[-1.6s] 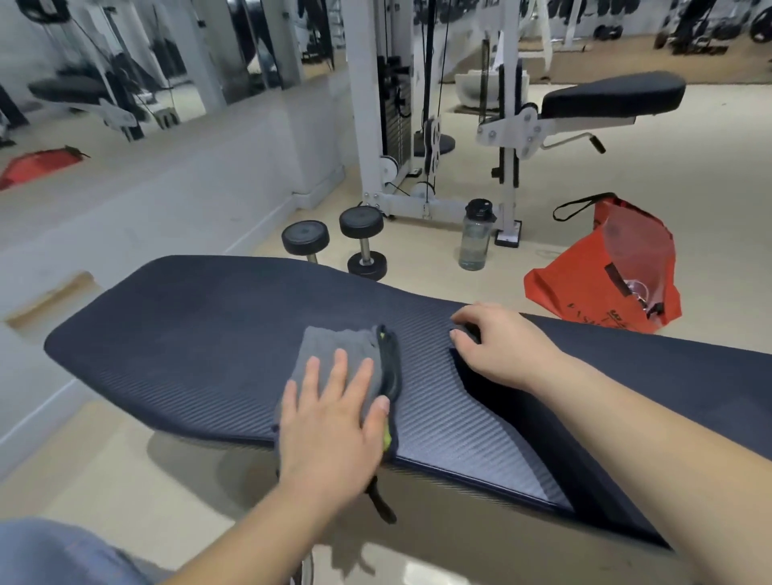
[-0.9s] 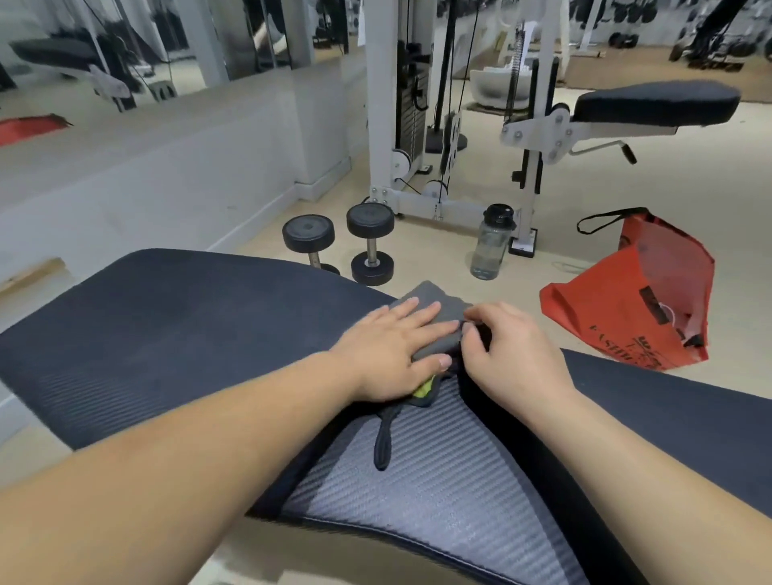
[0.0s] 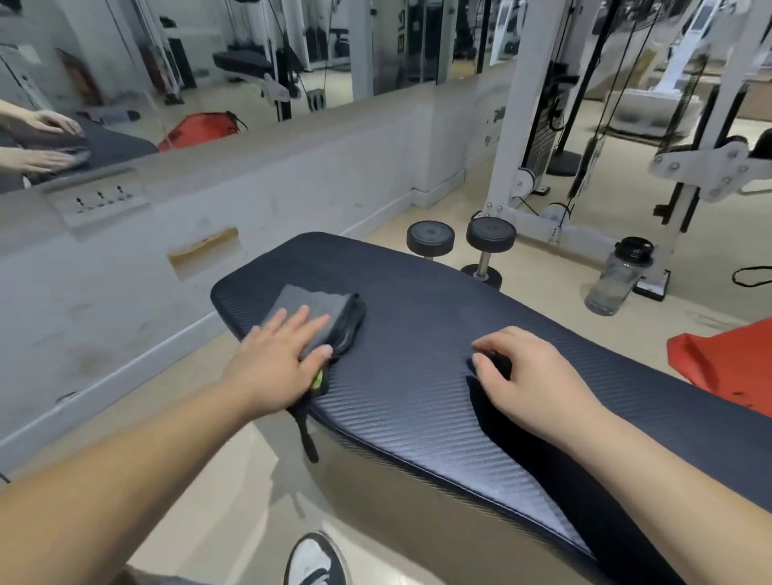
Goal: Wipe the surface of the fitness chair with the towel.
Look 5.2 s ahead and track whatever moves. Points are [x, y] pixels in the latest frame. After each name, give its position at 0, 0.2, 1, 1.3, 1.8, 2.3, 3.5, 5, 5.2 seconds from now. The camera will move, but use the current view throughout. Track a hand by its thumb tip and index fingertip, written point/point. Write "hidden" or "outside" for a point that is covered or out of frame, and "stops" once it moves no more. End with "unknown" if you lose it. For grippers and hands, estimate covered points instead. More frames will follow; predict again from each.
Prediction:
gray towel with black and green trim: [308, 332] [344, 354] [275, 267] [379, 262] [375, 260] [477, 287] [218, 319] outside outside
left hand: [337, 346]/[329, 315] [364, 381]/[371, 338] [294, 273]/[290, 252] [407, 278]/[404, 254] [384, 277]/[389, 254] [491, 279]/[495, 272] [220, 296]/[207, 305] outside outside
right hand: [476, 356]/[470, 348] [410, 350]/[409, 353] [396, 286]/[404, 292] [455, 259]/[449, 272] [472, 273]/[474, 289] [514, 265]/[504, 273] [327, 275]/[330, 292] outside outside

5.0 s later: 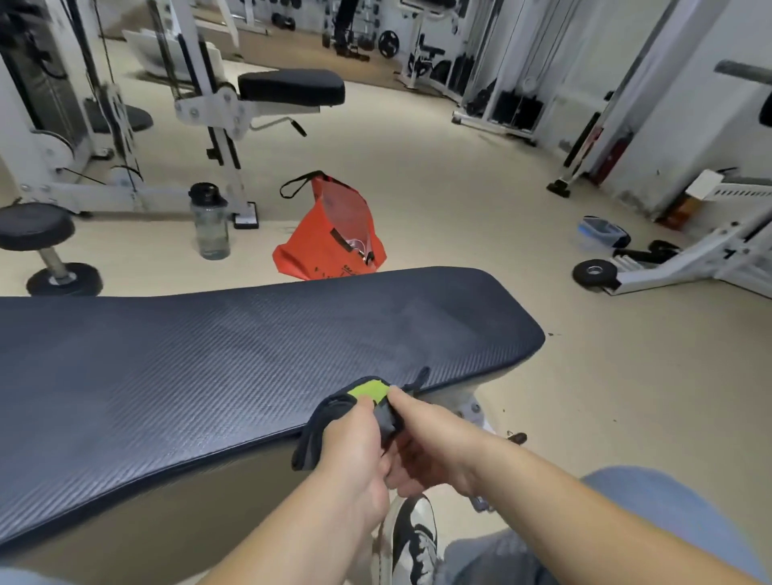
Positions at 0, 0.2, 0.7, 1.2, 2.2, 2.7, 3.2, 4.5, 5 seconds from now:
gray towel with black and green trim: [352, 413] [360, 412] [461, 386] [543, 331] [506, 276] [483, 260] [296, 267] [361, 284] [210, 319]
left hand: [371, 399]/[390, 408] [382, 395]/[406, 423] [378, 406]/[390, 420] [438, 347]/[443, 351] [414, 316]/[416, 312] [408, 311]/[411, 312] [251, 317]/[258, 323] [214, 323]/[230, 327] [124, 333]/[151, 331]
right hand: [386, 390]/[379, 460] [367, 388]/[354, 433] [470, 373]/[459, 377] [545, 317]/[562, 336] [504, 283]/[512, 287] [479, 267]/[491, 270] [298, 272]/[304, 274] [368, 304]/[364, 290] [180, 364]/[187, 336]

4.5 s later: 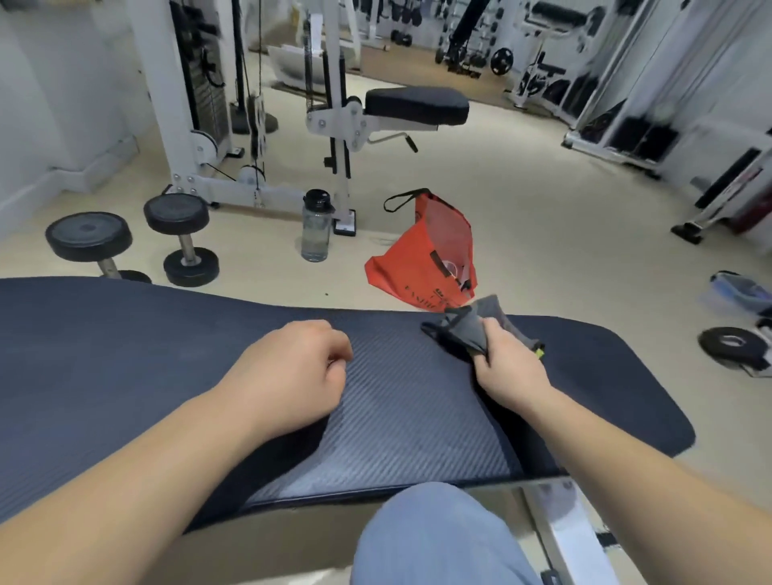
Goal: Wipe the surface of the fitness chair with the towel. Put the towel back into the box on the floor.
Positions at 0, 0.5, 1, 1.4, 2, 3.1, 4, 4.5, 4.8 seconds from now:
gray towel with black and green trim: [476, 328] [327, 344] [286, 355] [365, 274] outside hidden outside outside outside
left hand: [339, 357]/[351, 361] [260, 356]/[281, 355] [241, 304]/[259, 309] [325, 261]/[332, 271] outside unknown
right hand: [481, 352]/[478, 334] [294, 387]/[302, 356] [285, 345]/[275, 349] [391, 225]/[353, 244] outside unknown

